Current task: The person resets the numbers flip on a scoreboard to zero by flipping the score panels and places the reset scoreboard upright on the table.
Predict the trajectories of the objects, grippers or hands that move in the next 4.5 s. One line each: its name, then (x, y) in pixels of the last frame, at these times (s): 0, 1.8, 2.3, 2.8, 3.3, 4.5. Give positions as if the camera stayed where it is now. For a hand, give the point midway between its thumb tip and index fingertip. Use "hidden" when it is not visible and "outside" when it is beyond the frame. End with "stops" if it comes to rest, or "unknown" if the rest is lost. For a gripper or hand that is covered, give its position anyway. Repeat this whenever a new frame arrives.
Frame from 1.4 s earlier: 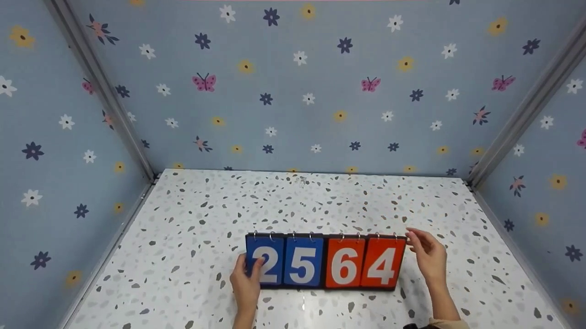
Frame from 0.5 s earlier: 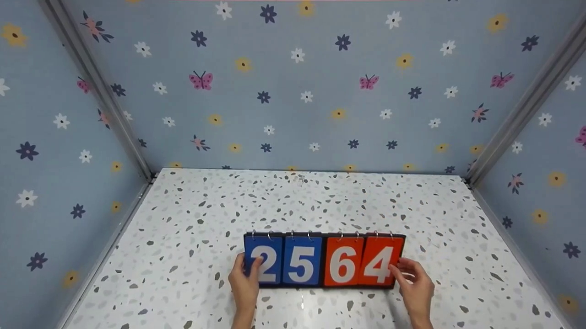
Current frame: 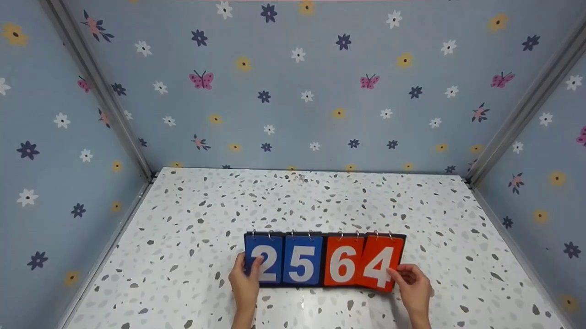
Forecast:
red score card 4 (3 on back): (379, 263) hidden (391, 206) (383, 206) (379, 221) hidden

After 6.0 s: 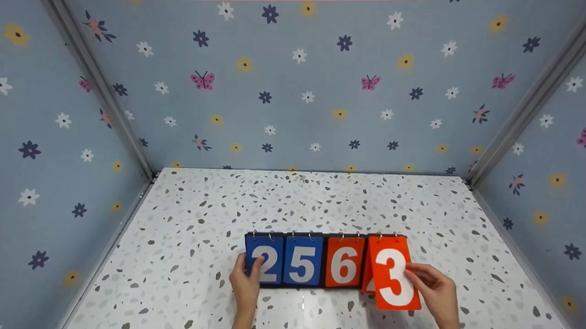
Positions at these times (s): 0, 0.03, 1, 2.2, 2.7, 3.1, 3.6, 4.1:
red score card 3 (2 on back): (394, 273) (394, 273) hidden (380, 211) (380, 226) hidden hidden hidden
red score card 2 (1 on back): (369, 272) (369, 272) (369, 272) (369, 272) (369, 272) (369, 272) (369, 272) (384, 261)

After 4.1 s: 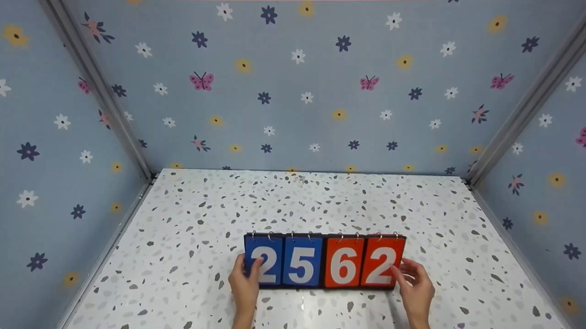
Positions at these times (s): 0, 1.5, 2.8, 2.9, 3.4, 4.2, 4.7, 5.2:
red score card 2 (1 on back): (382, 262) (397, 274) (395, 208) (392, 206) (381, 207) hidden hidden hidden
right hand: (391, 257) (401, 254) (397, 210) (394, 207) (386, 203) (398, 220) (398, 246) (388, 256)

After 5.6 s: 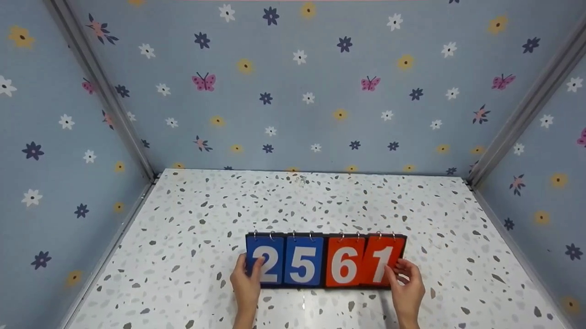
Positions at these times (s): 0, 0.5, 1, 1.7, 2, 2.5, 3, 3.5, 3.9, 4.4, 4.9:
red score card 1 (0 on back): (380, 262) (382, 268) (393, 272) (402, 238) (400, 217) (389, 203) (380, 214) hidden hidden hidden hidden
right hand: (386, 258) (390, 260) (399, 258) (411, 235) (406, 216) (395, 201) (387, 208) (398, 211) (401, 234) (364, 258) (351, 260)

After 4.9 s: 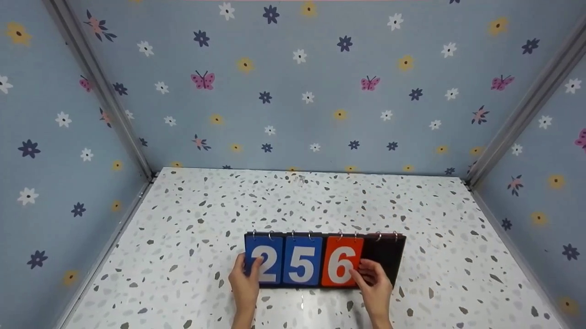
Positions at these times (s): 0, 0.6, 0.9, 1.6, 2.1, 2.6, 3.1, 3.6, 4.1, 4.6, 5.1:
red score card 6 (5 on back): (342, 262) (342, 265) (348, 268) (351, 272) (357, 254) (354, 215) (346, 203) (343, 213) hidden hidden hidden
right hand: (350, 260) (350, 261) (355, 261) (361, 255) (364, 244) (361, 219) (351, 204) (351, 205) (360, 215) (360, 243) (351, 259)

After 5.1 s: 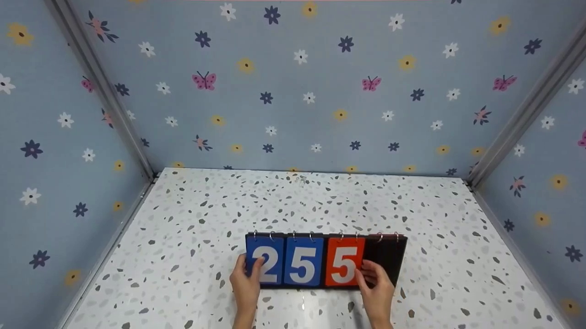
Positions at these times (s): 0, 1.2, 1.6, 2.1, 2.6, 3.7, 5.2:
red score card 5 (4 on back): (344, 262) (348, 269) (352, 275) (359, 270) (366, 234) (349, 211) hidden
right hand: (352, 260) (355, 262) (355, 264) (362, 258) (363, 230) (353, 200) (352, 259)

